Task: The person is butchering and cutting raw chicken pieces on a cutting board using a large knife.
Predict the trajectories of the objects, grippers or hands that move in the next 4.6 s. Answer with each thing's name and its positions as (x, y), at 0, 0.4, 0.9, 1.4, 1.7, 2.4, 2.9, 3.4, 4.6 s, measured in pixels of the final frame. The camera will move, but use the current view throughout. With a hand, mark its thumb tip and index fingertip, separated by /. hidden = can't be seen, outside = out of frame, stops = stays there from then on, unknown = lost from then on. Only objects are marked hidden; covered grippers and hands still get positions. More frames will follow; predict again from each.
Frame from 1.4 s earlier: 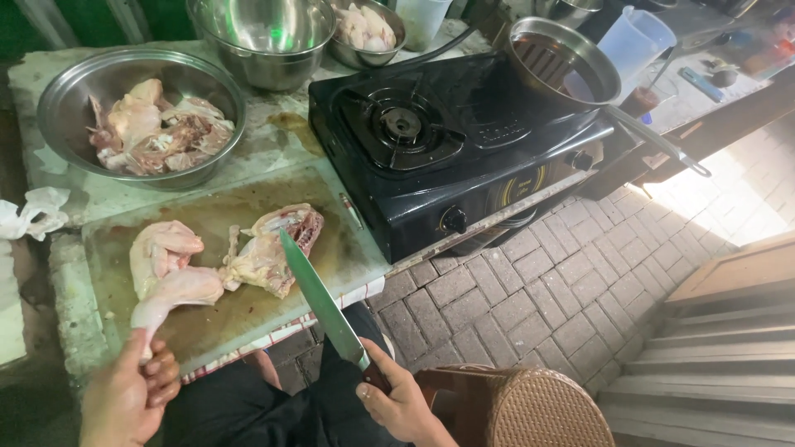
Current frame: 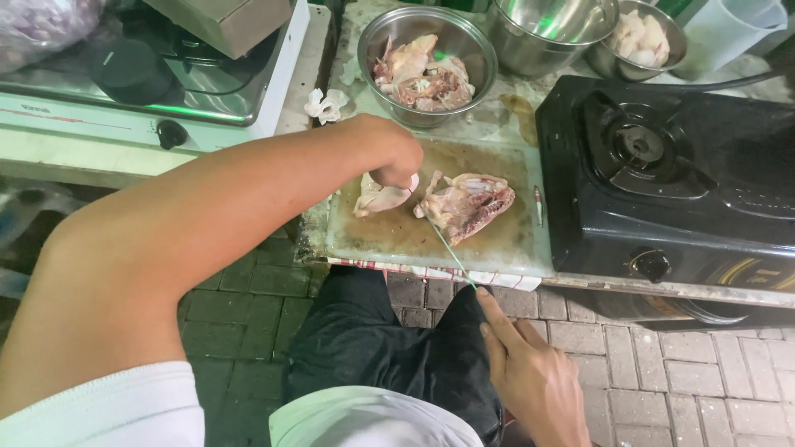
large kitchen knife: (458, 264) (451, 236) (430, 207) (424, 201) (422, 197) (409, 245) (407, 252) (402, 249) (358, 182)
raw chicken leg: (407, 181) (403, 170) (399, 168) (402, 171) (408, 180) (365, 187) (367, 206) (369, 218) (370, 199)
left hand: (402, 180)/(381, 176) (390, 168)/(370, 171) (377, 164)/(342, 163) (392, 164)/(356, 165) (402, 184)/(368, 179) (362, 212)/(352, 186) (369, 229)/(355, 233) (379, 253)/(349, 250) (367, 240)/(358, 230)
right hand: (487, 332)/(483, 289) (481, 302)/(468, 248) (470, 254)/(438, 204) (438, 213)/(418, 181) (442, 239)/(430, 204) (436, 292)/(429, 263) (444, 306)/(436, 269) (442, 312)/(432, 273) (392, 242)/(385, 214)

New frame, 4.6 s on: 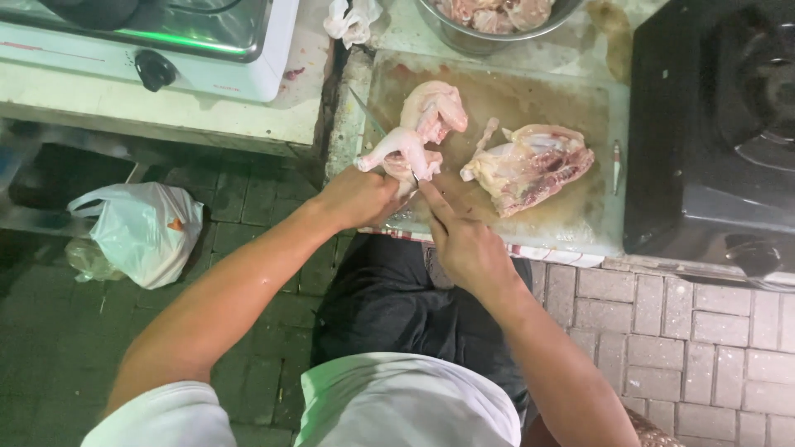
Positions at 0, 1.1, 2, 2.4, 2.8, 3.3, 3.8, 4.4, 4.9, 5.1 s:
large kitchen knife: (395, 151) (434, 190) (377, 150) (502, 269) (595, 149) (593, 155) stops
raw chicken leg: (402, 153) (429, 166) (398, 155) (407, 168) (408, 174) (410, 175) (415, 195) (480, 147) (466, 137) (495, 109)
left hand: (397, 204)/(386, 190) (409, 211)/(395, 202) (393, 214)/(373, 207) (383, 213)/(366, 210) (395, 172)/(391, 142) (407, 164)/(395, 150) (462, 171)/(436, 169) (455, 138)/(449, 137) (475, 139)/(492, 114) (500, 127)/(499, 89)
right hand: (433, 223)/(425, 185) (461, 249)/(454, 213) (434, 228)/(422, 194) (547, 321)/(533, 280) (587, 235)/(604, 194) (575, 224)/(598, 191) (462, 185)/(487, 140) (493, 145)/(504, 144) (492, 121)/(484, 106) (510, 136)/(498, 117)

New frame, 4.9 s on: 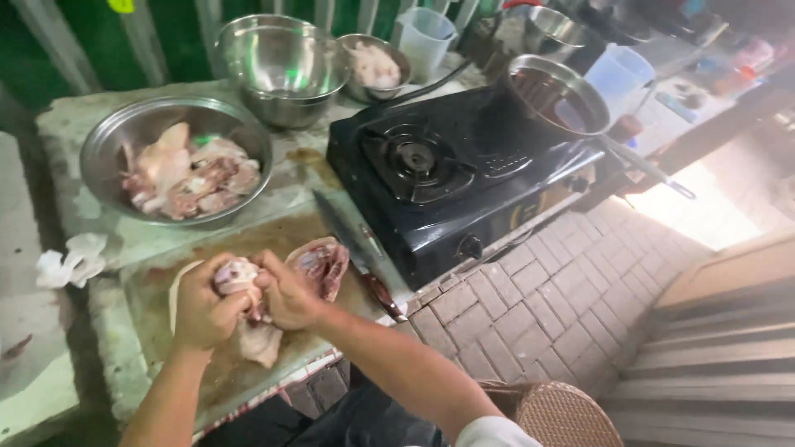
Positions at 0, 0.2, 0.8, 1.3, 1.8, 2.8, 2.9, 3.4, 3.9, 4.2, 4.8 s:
raw chicken leg: (244, 292) (237, 270) (262, 258) (291, 6) (259, 172) stops
raw chicken wing piece: (181, 286) (181, 286) (181, 286) (181, 286) (181, 286) (181, 286) (181, 286) (181, 286) (181, 286) (181, 286) (228, 305)
wide steel bowl of chicken parts: (178, 161) (178, 161) (178, 161) (178, 161) (177, 157) (106, 146) stops
deep steel mixing bowl: (281, 70) (281, 70) (281, 70) (281, 70) (281, 70) (274, 58) (275, 63) (241, 138) (250, 174) stops
left hand: (245, 294)/(247, 270) (254, 279)/(239, 253) (213, 296)/(208, 268) (237, 358)/(208, 341) (228, 350)/(206, 341) (225, 348)/(209, 340) (226, 349)/(210, 340) (228, 351)/(212, 344) (223, 349)/(209, 345) (214, 352)/(202, 349) (218, 320)/(240, 279)
right hand: (260, 266)/(250, 258) (261, 284)/(250, 272) (267, 216)/(272, 225) outside (252, 156)/(234, 139) (245, 99)/(252, 83) (269, 108)/(263, 114) (228, 199)/(225, 193) outside (321, 412)/(337, 394) (375, 295)/(371, 260)

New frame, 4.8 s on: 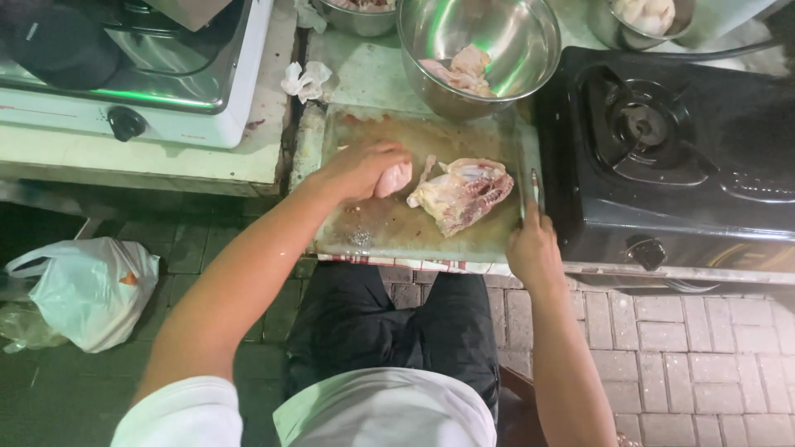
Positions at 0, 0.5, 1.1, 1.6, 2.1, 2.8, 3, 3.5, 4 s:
large kitchen knife: (522, 186) (447, 241) (440, 240) (439, 248) (438, 246) (440, 255) (432, 256) (436, 252) (419, 230)
raw chicken wing piece: (389, 175) (379, 191) (377, 194) (377, 194) (377, 194) (378, 192) (376, 191) (380, 193) (379, 186)
left hand: (376, 183)/(409, 158) (379, 213)/(374, 198) (358, 225)/(352, 217) (351, 219)/(351, 221) (345, 234)/(341, 248) (380, 219)/(379, 221) (378, 216)/(380, 223) (370, 200)/(363, 199) (387, 202)/(384, 197)
right hand: (517, 239)/(531, 204) (467, 310)/(468, 268) (467, 310)/(467, 270) (466, 317)/(467, 281) (466, 316)/(466, 280) (467, 320)/(466, 283) (462, 321)/(461, 285) (465, 315)/(464, 275) (451, 291)/(443, 251)

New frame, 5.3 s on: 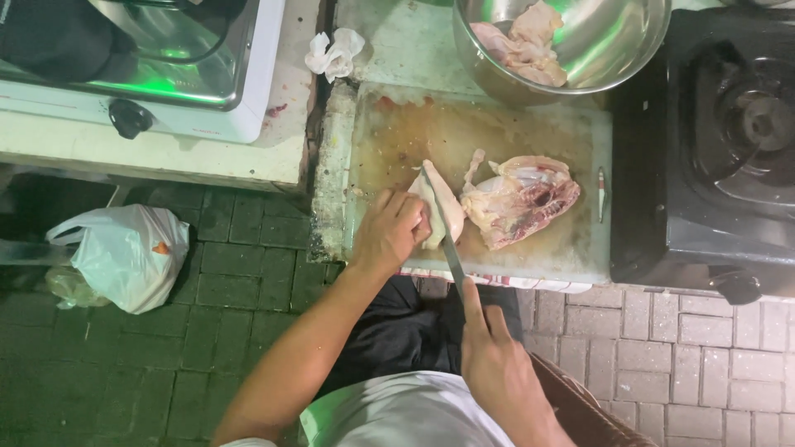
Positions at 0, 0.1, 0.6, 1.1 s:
large kitchen knife: (451, 253) (445, 237) (502, 268) (459, 272)
raw chicken wing piece: (436, 206) (433, 200) (408, 202) (403, 200)
left hand: (408, 221)/(413, 225) (412, 223)/(415, 226) (391, 197)/(392, 185) (402, 224)/(398, 203)
right hand: (466, 327)/(469, 276) (459, 312)/(459, 261) (527, 349)/(530, 293) (492, 339)/(487, 288)

